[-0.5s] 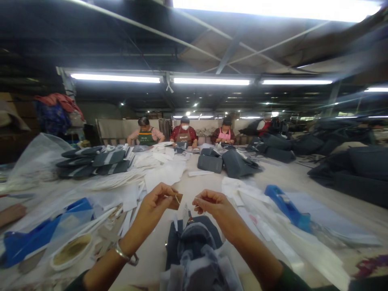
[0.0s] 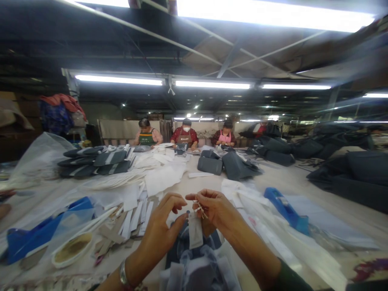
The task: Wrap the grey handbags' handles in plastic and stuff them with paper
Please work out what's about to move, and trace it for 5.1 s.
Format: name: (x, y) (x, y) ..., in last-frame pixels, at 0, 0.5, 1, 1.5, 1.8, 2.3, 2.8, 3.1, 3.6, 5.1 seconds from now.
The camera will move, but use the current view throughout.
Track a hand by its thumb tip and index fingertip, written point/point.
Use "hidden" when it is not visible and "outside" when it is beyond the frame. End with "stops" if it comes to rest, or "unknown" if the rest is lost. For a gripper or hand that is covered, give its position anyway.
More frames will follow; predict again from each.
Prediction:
dark grey handbag: (195, 260) (195, 260) (195, 260) (195, 260) (195, 260) (195, 260) (195, 260) (199, 279) (199, 279) (202, 246)
brown hang tag with string: (205, 224) (197, 231) (200, 218) (188, 230) (192, 241) (200, 220) (219, 213) hidden hidden hidden
left hand: (188, 215)/(189, 210) (192, 215)/(199, 204) (198, 222)/(200, 211) (196, 209)/(197, 217) (201, 203)/(202, 216) (193, 198)/(191, 190) (204, 221)/(204, 224) (202, 248)/(208, 239) (203, 249)/(210, 247) (211, 240)/(211, 251)
right hand: (196, 195)/(198, 200) (189, 212)/(192, 212) (199, 214)/(200, 208) (204, 220)/(201, 201) (187, 231)/(184, 214) (198, 218)/(198, 215) (213, 204)/(212, 209) (209, 226)/(206, 227) (211, 234)/(207, 237) (211, 232)/(211, 229)

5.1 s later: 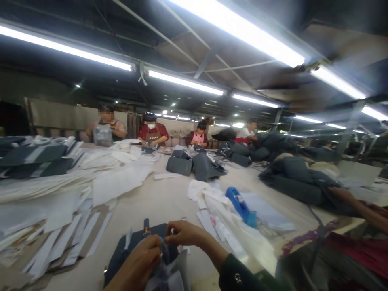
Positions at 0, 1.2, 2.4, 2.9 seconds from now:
dark grey handbag: (149, 267) outside stops
brown hang tag with string: hidden (156, 236) hidden (178, 250)
left hand: (162, 256)/(160, 270) (152, 242)/(157, 235) (163, 237)/(166, 243) (160, 245)/(172, 244)
right hand: (164, 245)/(165, 241) (163, 239)/(166, 246) (160, 254)/(158, 248) (178, 249)/(173, 249)

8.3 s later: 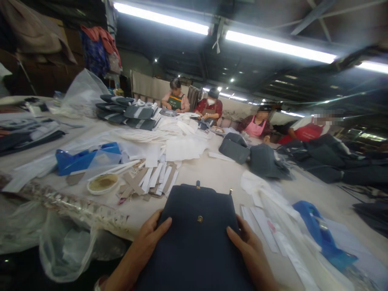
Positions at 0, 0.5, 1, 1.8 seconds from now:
dark grey handbag: (197, 241) (205, 231) (206, 219) (206, 219)
left hand: (172, 219)/(173, 208) (192, 199)/(185, 192) (195, 213)/(204, 198) (207, 214)/(215, 201)
right hand: (230, 224)/(230, 212) (231, 212)/(236, 195) (202, 213)/(199, 196) (216, 207)/(214, 197)

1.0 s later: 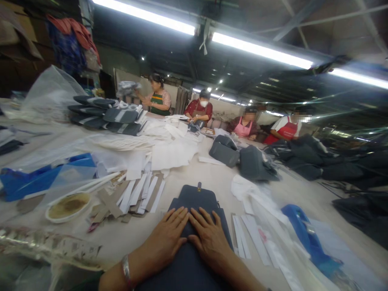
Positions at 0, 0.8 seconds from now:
left hand: (182, 234)/(191, 216) (195, 234)/(204, 216)
right hand: (189, 235)/(186, 214) (206, 224)/(203, 211)

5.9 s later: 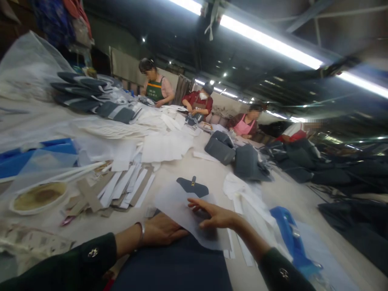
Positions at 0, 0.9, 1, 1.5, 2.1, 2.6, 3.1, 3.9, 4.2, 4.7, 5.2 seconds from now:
translucent white wrapping sheet: (191, 214) (179, 219) (179, 219) (180, 219) (184, 223) (184, 223) (185, 225) (184, 223) (183, 226) (181, 227) (180, 224)
right hand: (200, 231)/(189, 200) (180, 234)/(176, 210) (180, 235)/(176, 211) (179, 239)/(175, 210) (193, 215)/(189, 201) (191, 218)/(197, 208) (191, 220)/(199, 208) (194, 210)/(189, 202) (195, 211)/(192, 203) (188, 224)/(182, 226) (188, 223)/(183, 228)

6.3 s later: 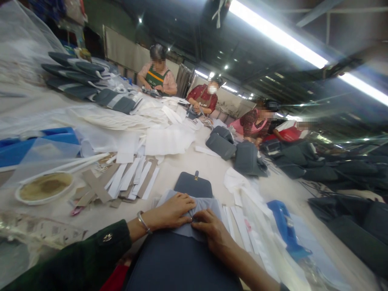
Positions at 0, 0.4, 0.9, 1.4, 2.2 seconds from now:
translucent white wrapping sheet: (190, 216) (195, 220) (193, 218) (197, 225) (193, 229)
left hand: (192, 220)/(199, 210) (191, 224)/(199, 208) (191, 224)/(199, 207) (191, 223)/(199, 208) (184, 231)/(192, 230)
right hand: (200, 226)/(188, 228) (205, 197)/(196, 194) (197, 172)/(200, 172) (201, 195)/(195, 197) (202, 213)/(194, 214)

